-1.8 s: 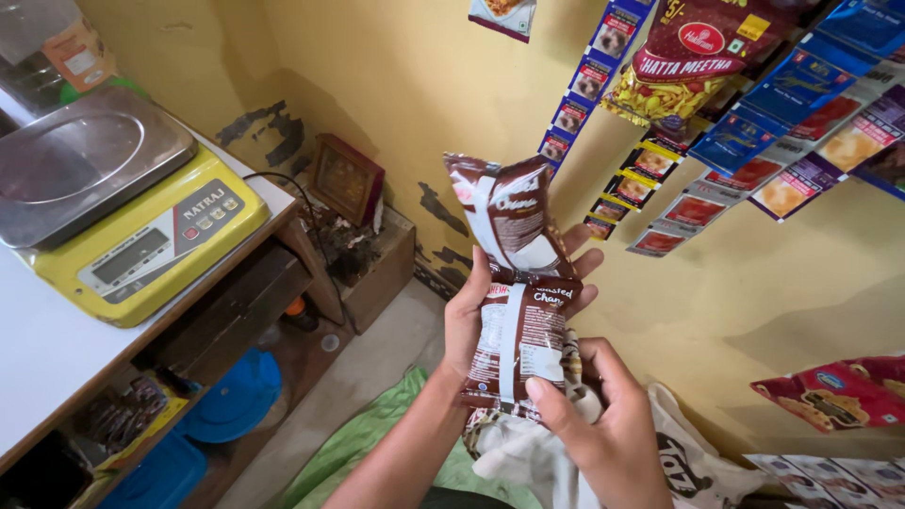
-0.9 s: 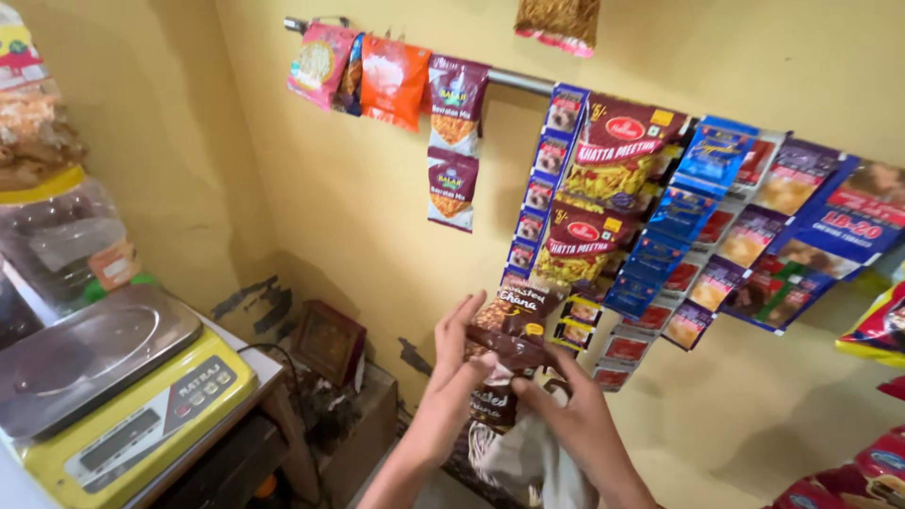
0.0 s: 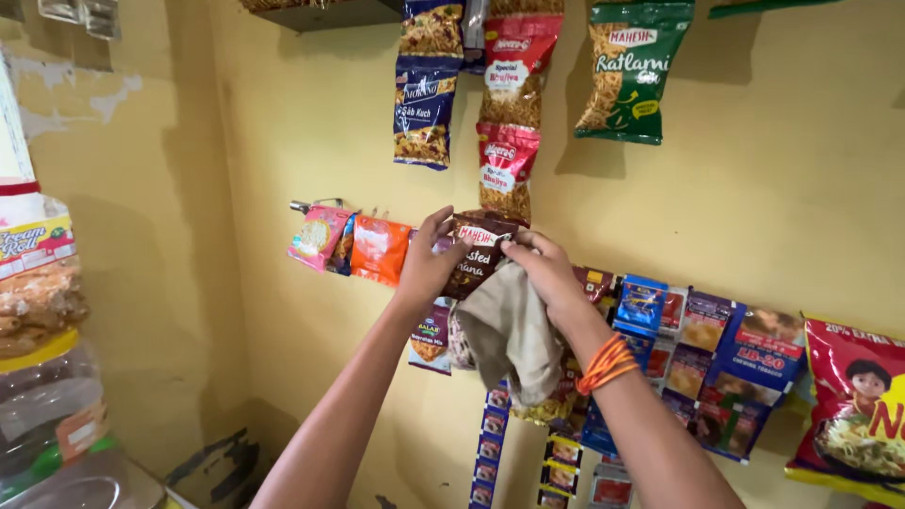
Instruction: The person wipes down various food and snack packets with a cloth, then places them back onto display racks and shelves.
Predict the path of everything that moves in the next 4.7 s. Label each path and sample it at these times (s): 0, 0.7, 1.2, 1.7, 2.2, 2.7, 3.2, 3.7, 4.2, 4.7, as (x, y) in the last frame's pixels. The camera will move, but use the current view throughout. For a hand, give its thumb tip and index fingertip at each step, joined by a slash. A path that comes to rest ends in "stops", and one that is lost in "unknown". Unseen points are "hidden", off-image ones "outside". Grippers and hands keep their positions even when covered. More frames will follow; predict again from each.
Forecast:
brown Roasted Chana packet strip: (478, 252) (476, 279) stops
beige cloth with patterned border: (506, 332) (544, 391) (509, 432) (451, 411) outside outside outside outside outside outside
purple Balaji Navratan Mix packet strip: (434, 308) (434, 308) (435, 299) (405, 217) outside outside outside outside outside outside
left hand: (470, 242)/(453, 209) (464, 260)/(458, 240) (434, 246)/(421, 263) (380, 190)/(383, 201) outside outside outside outside outside outside/(453, 507)
right hand: (506, 247)/(501, 241) (504, 306)/(505, 292) (463, 340)/(462, 344) (457, 346)/(453, 332) outside outside outside outside/(425, 493) outside/(487, 507) outside

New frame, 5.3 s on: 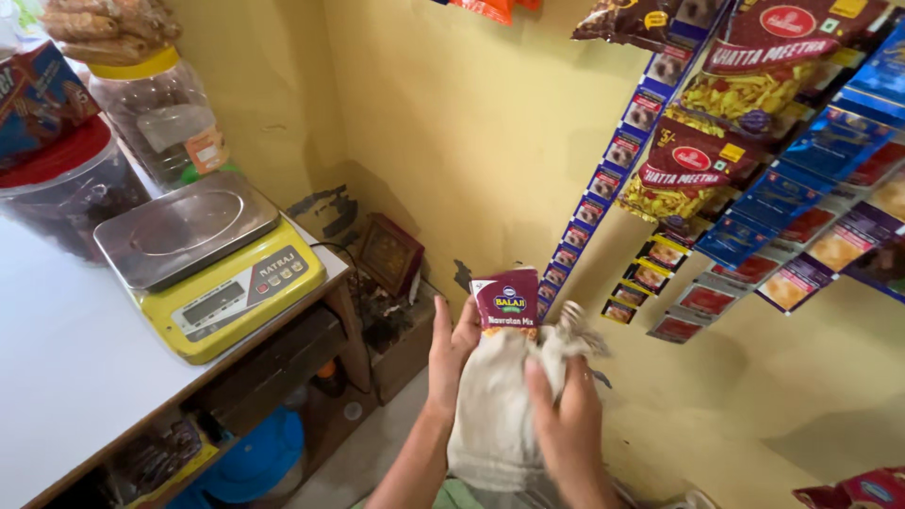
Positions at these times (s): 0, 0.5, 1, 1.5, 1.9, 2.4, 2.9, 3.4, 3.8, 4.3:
beige cloth with patterned border: (506, 410) (497, 284) (549, 296) (500, 386) (477, 376) (483, 359) (591, 411) (576, 409) (572, 345) (590, 279)
purple Balaji Navratan Mix packet strip: (506, 311) (507, 404) (516, 366) (511, 286) (496, 264) (485, 262) (493, 337) (530, 343) (497, 265) (531, 273)
left hand: (441, 296)/(500, 281) (458, 291)/(498, 280) (465, 301)/(506, 279) (464, 276)/(503, 265) (461, 279)/(510, 266) (473, 289)/(516, 281) (469, 276)/(504, 273) (468, 309)/(435, 291) (480, 295)/(530, 303) (529, 326)/(556, 316)
right hand: (535, 368)/(546, 348) (476, 272)/(487, 216) (525, 284)/(533, 247) (544, 342)/(542, 328) (478, 369)/(488, 325) (474, 392)/(475, 328) (605, 366)/(582, 349) (572, 334)/(553, 338) (660, 265)/(613, 260) (574, 279)/(582, 253)

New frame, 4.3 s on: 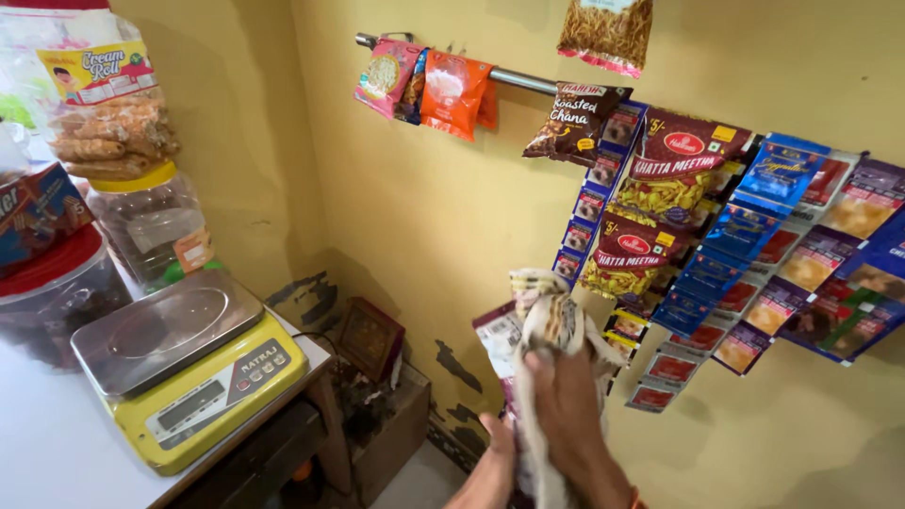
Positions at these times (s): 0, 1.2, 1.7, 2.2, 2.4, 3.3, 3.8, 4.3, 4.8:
beige cloth with patterned border: (552, 361) (602, 353) (607, 340) (588, 374) (603, 404) (466, 353) (434, 351) (488, 469) (563, 496)
purple Balaji Navratan Mix packet strip: (502, 353) (533, 398) (569, 402) (548, 369) (528, 346) (459, 268) (438, 251) (440, 340) (467, 414)
left hand: (504, 406)/(530, 393) (512, 398)/(501, 373) (559, 434)/(553, 368) (538, 383)/(544, 350) (492, 336)/(512, 318) (392, 314)/(450, 284) (407, 305)/(447, 280) (402, 271)/(434, 259) (433, 307)/(471, 332)
right hand: (537, 362)/(543, 335) (637, 327)/(604, 317) (603, 313)/(592, 311) (552, 380)/(577, 343) (572, 367)/(568, 347) (432, 391)/(444, 334) (406, 373)/(427, 309) (489, 463)/(542, 391) (512, 429)/(482, 384)

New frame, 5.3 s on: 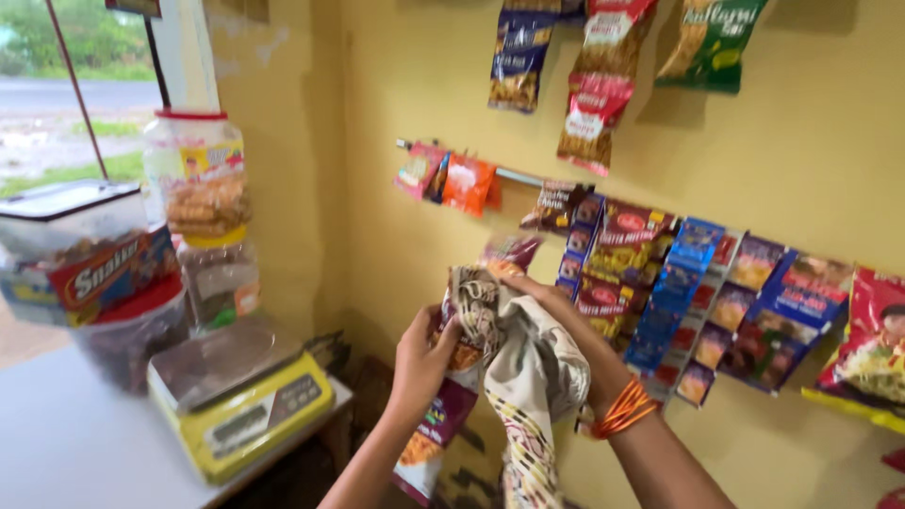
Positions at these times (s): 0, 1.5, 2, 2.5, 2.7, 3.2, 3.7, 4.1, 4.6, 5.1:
beige cloth with patterned border: (526, 375) (490, 249) (477, 246) (485, 336) (504, 422) (578, 444) outside outside outside outside
purple Balaji Navratan Mix packet strip: (445, 389) (518, 233) stops
orange snack packet strip: (470, 185) (493, 183) (489, 172) (468, 288) (479, 387) (538, 441) (586, 499) outside outside outside
left hand: (457, 321)/(452, 313) (471, 152)/(458, 150) (476, 143)/(475, 149) (438, 260)/(457, 262) (465, 338)/(486, 349) (562, 453)/(590, 465) (622, 507)/outside outside outside outside
right hand: (511, 281)/(500, 297) (487, 187)/(491, 191) (479, 188)/(479, 196) (491, 299)/(505, 288) (521, 386)/(528, 380) (552, 461)/(578, 426) outside outside outside outside

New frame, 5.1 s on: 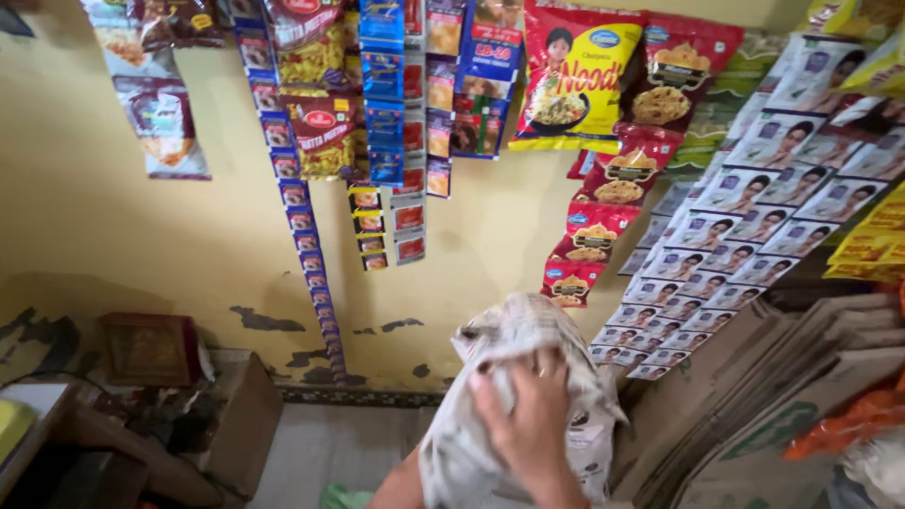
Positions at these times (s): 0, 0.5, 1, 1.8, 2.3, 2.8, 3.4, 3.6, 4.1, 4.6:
beige cloth with patterned border: (502, 396) (563, 390) (511, 411) (495, 428) (456, 442) (482, 378) (389, 350) (378, 299) (264, 299) (169, 294)
orange snack packet strip: (510, 432) (522, 433) (513, 320) (479, 329) (469, 350) (455, 389) (381, 453) (362, 401) (214, 244) (4, 213)
left hand: (504, 432)/(508, 399) (520, 458)/(534, 427) (506, 407)/(517, 386) (514, 390)/(523, 366) (495, 399)/(498, 373) (456, 394)/(463, 365) (397, 406)/(411, 357) (352, 383)/(360, 325) (218, 283)/(260, 265) outside
right hand: (490, 373)/(501, 353) (589, 348)/(581, 351) (502, 424)/(514, 381) (491, 433)/(490, 407) (476, 437)/(480, 408) (491, 347)/(484, 345) (376, 298)/(394, 311) (400, 243)/(389, 260) (259, 322)/(262, 287) (149, 299)/(151, 223)

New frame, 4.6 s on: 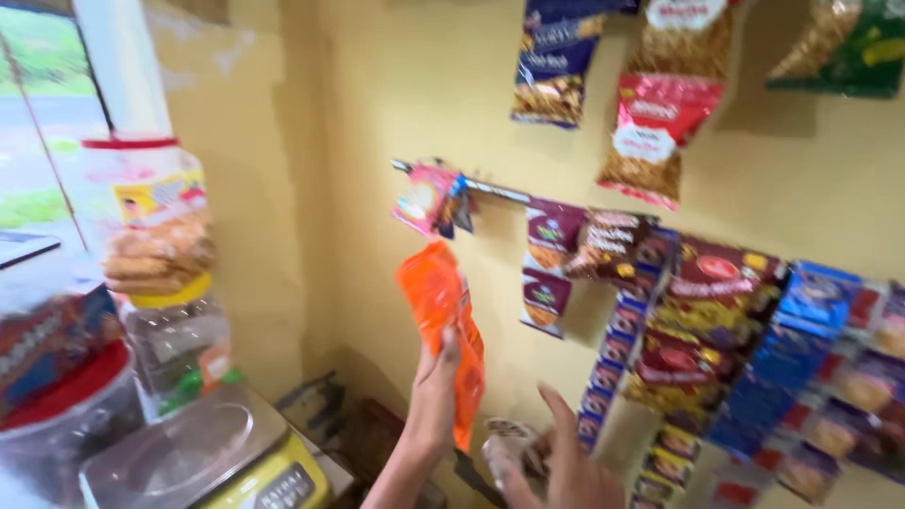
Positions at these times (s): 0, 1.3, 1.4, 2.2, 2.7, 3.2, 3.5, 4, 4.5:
beige cloth with patterned border: (516, 455) (519, 292) (515, 295) (426, 235) (511, 419) outside outside outside outside
orange snack packet strip: (445, 332) (489, 197) (481, 196) (493, 208) stops
pink snack packet strip: (424, 198) (424, 198) (430, 186) (424, 116) (456, 323) (511, 447) (550, 494) outside outside
left hand: (449, 330)/(455, 308) (470, 193)/(457, 182) (446, 172)/(428, 162) (412, 113)/(427, 120) (423, 288)/(478, 307) (536, 476)/(532, 460) outside outside outside
right hand: (497, 451)/(528, 380) (501, 187)/(534, 176) (493, 192)/(522, 182) (435, 143)/(436, 139) (476, 345)/(470, 341) outside/(653, 493) outside outside outside

